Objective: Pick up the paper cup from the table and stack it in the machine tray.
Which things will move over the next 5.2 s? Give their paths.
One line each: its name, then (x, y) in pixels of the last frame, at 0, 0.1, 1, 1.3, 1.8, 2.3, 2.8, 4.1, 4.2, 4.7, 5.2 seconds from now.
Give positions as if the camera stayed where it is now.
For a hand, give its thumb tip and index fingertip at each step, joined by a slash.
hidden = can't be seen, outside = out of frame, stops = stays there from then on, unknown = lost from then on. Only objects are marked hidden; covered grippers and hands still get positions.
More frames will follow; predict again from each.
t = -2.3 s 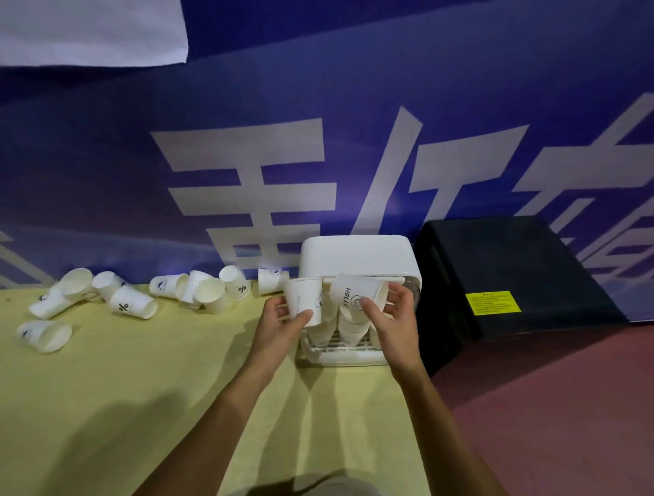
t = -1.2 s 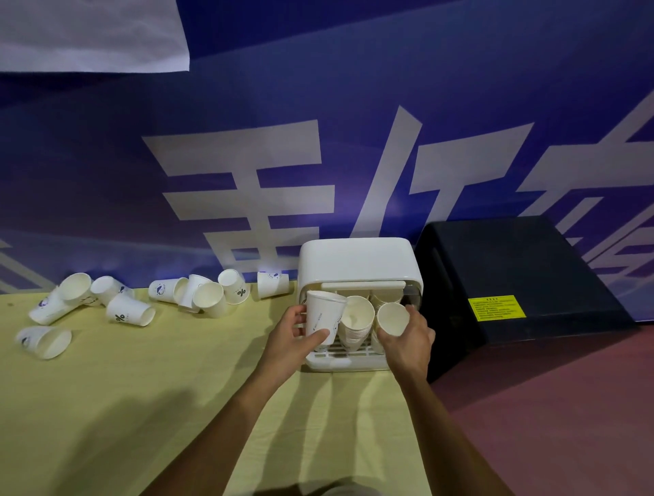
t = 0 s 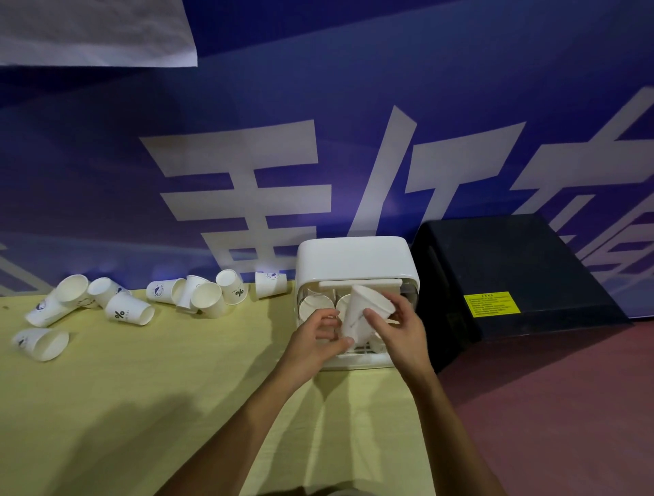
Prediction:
white paper cup with faint print: (364, 313) (382, 310) (386, 322) (381, 324) (381, 324) (381, 324) (381, 324) (381, 324) (381, 324) hidden hidden
white paper cup with percent sign: (129, 310) (129, 310) (129, 310) (129, 310) (129, 310) (129, 310) (129, 306) (327, 296) (335, 297) (353, 304) (352, 308)
white paper cup with cream interior: (208, 299) (208, 299) (208, 299) (208, 299) (208, 299) (208, 299) (208, 295) (396, 295) (400, 296) (395, 312) (387, 320)
left hand: (355, 341)/(342, 314) (354, 341)/(342, 319) (340, 335)/(333, 324) (334, 335)/(325, 326) (216, 346)/(212, 341) (147, 320)/(138, 329) (139, 299)/(116, 324) (335, 315)/(319, 288) (342, 317)/(327, 286) (356, 323)/(346, 296) (353, 326)/(344, 296)
right hand: (366, 313)/(379, 295) (382, 309)/(399, 292) (375, 333)/(395, 310) (367, 316)/(377, 298) (229, 334)/(237, 310) (196, 317)/(219, 287) (197, 308)/(219, 282) (384, 305)/(412, 282) (391, 309)/(415, 286) (383, 322)/(401, 299) (398, 319)/(393, 295)

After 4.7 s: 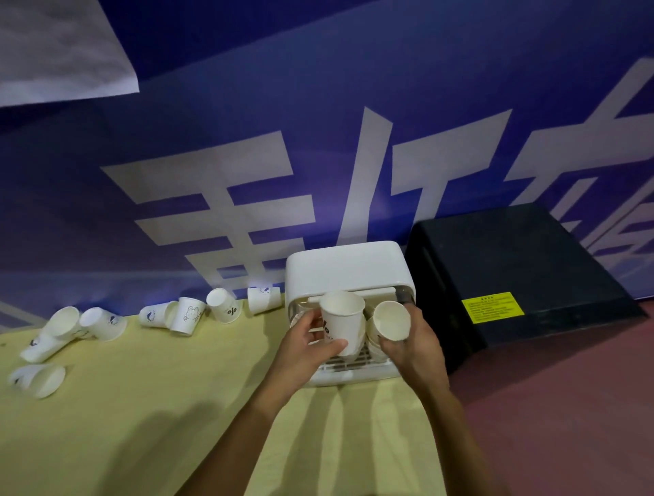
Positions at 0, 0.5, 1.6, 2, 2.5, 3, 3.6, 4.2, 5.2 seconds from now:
white paper cup with percent sign: (342, 321) (342, 325) (384, 331) (378, 331) (378, 331) (378, 331) (378, 331) (378, 331) hidden
white paper cup with percent sign: (224, 305) (224, 305) (224, 305) (224, 305) (224, 305) (220, 303) (212, 305) (212, 298) (315, 333)
white paper cup with blue logo: (264, 299) (264, 299) (264, 299) (264, 299) (264, 299) (257, 299) (250, 309) (251, 276) (385, 329)
left hand: (346, 342)/(335, 312) (343, 345)/(332, 313) (339, 343)/(330, 327) (322, 347)/(313, 332) (230, 348)/(226, 336) (223, 307)/(203, 297) (221, 305)/(206, 295) (213, 301)/(191, 294) (316, 353)/(303, 329)
right hand: (377, 336)/(395, 309) (393, 331)/(386, 305) (371, 341)/(390, 315) (363, 339)/(370, 319) (244, 336)/(242, 311) (251, 308)/(254, 286) (241, 310)/(249, 292) (236, 290)/(261, 264) (377, 343)/(397, 310)

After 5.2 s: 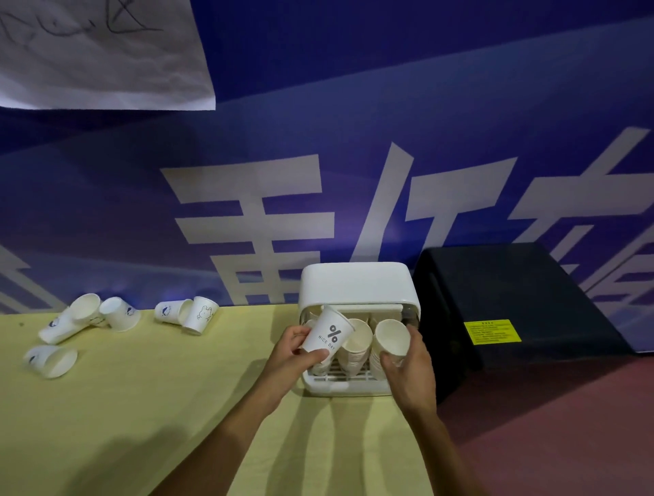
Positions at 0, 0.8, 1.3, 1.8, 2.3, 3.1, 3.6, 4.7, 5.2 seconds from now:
white paper cup with percent sign: (327, 336) (362, 334) (399, 331) (392, 338) (388, 345) stops
white paper cup with blue logo: (390, 343) (381, 360) hidden hidden hidden hidden hidden hidden hidden
white paper cup with blue logo: (172, 312) (172, 312) (172, 312) (172, 312) (172, 312) (172, 312) (172, 312) (173, 313) (238, 317)
white paper cup with line drawing: (199, 315) (199, 315) (199, 315) (199, 315) (199, 315) (199, 315) (199, 315) (204, 308) (280, 315)
left hand: (327, 354)/(315, 333) (361, 351)/(353, 324) (359, 350)/(353, 334) (345, 346)/(344, 337) (337, 352)/(336, 343) (196, 356)/(197, 348) (154, 330)/(154, 312) (173, 325)/(168, 309) (246, 327)/(231, 308)
right hand: (382, 355)/(403, 326) (370, 329)/(381, 313) (390, 338)/(412, 309) (379, 344)/(405, 316) (379, 354)/(402, 330) (218, 350)/(222, 332) (182, 335)/(202, 328) (184, 322)/(216, 300) (259, 335)/(301, 294)

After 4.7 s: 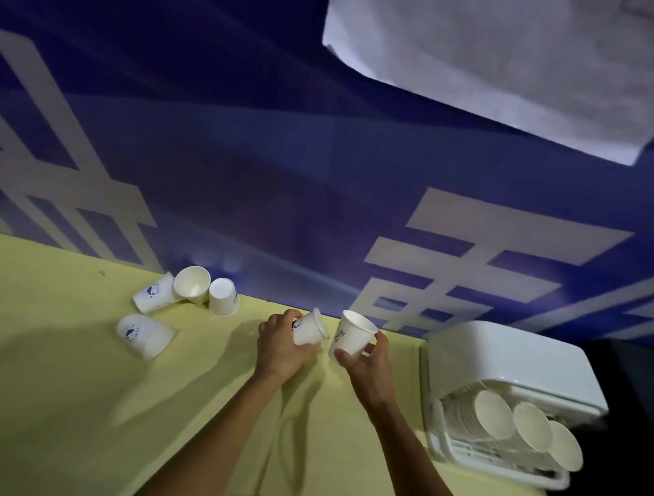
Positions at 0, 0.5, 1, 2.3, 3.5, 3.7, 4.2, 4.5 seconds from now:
white paper cup with blue logo: (309, 328) (431, 382) (555, 452) (622, 472) (562, 447) stops
white paper cup with line drawing: (352, 336) (499, 404) (619, 459) hidden hidden hidden hidden hidden
left hand: (310, 345)/(300, 321) (447, 403)/(419, 366) (571, 474)/(548, 423) (593, 490)/(571, 435) (549, 467)/(536, 434) (517, 464)/(501, 430) (303, 415)/(289, 392) (185, 371)/(171, 357)
right hand: (335, 352)/(366, 330) (480, 428)/(534, 389) (603, 477)/(653, 450) (628, 478)/(636, 453) (583, 465)/(586, 438) (533, 453)/(532, 424) (332, 414)/(336, 381) (248, 369)/(255, 337)

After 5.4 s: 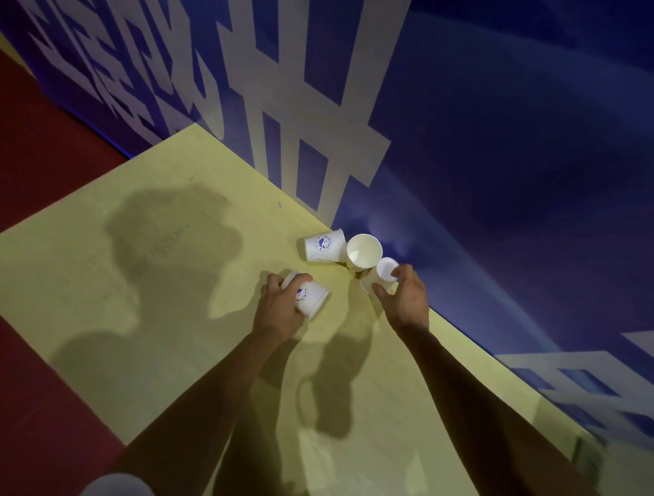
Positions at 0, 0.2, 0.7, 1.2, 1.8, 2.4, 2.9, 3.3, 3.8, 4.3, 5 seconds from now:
white paper cup with blue logo: (307, 295) (307, 311) (380, 378) outside outside outside outside outside outside outside outside
white paper cup with blue logo: (382, 275) (388, 292) (461, 430) outside outside outside outside outside hidden hidden hidden
left hand: (292, 315)/(308, 280) (305, 331)/(305, 296) (391, 410)/(377, 372) outside outside outside outside outside outside outside outside
right hand: (375, 284)/(392, 276) (383, 291)/(406, 281) (475, 446)/(481, 433) outside outside outside outside outside outside outside outside

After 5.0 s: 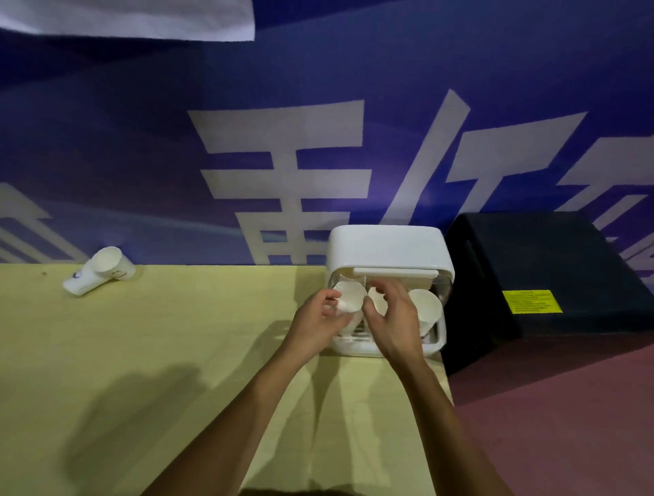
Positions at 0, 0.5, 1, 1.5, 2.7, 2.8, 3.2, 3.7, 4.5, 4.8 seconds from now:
white paper cup with blue logo: (82, 280) (82, 280) (82, 280) (89, 274) (238, 262) (271, 264) (359, 272) (392, 282) (390, 289) (392, 291)
white paper cup with dark print: (112, 263) (112, 263) (112, 263) (112, 261) (282, 286) (313, 284) (420, 280) (450, 296) (426, 303) (420, 308)
left hand: (353, 311)/(342, 294) (176, 320)/(166, 309) (81, 294)/(73, 285) (93, 285)/(80, 268) (251, 274)/(228, 258) (282, 276)/(259, 261) (378, 289)/(346, 262) (403, 302)/(383, 271) (400, 308)/(387, 277) (401, 312)/(391, 274)
right hand: (368, 298)/(369, 285) (195, 309)/(199, 291) (105, 292)/(119, 265) (100, 282)/(115, 246) (261, 296)/(292, 265) (291, 293)/(325, 260) (404, 289)/(439, 257) (434, 306)/(462, 276) (411, 304)/(439, 284) (407, 312)/(433, 291)

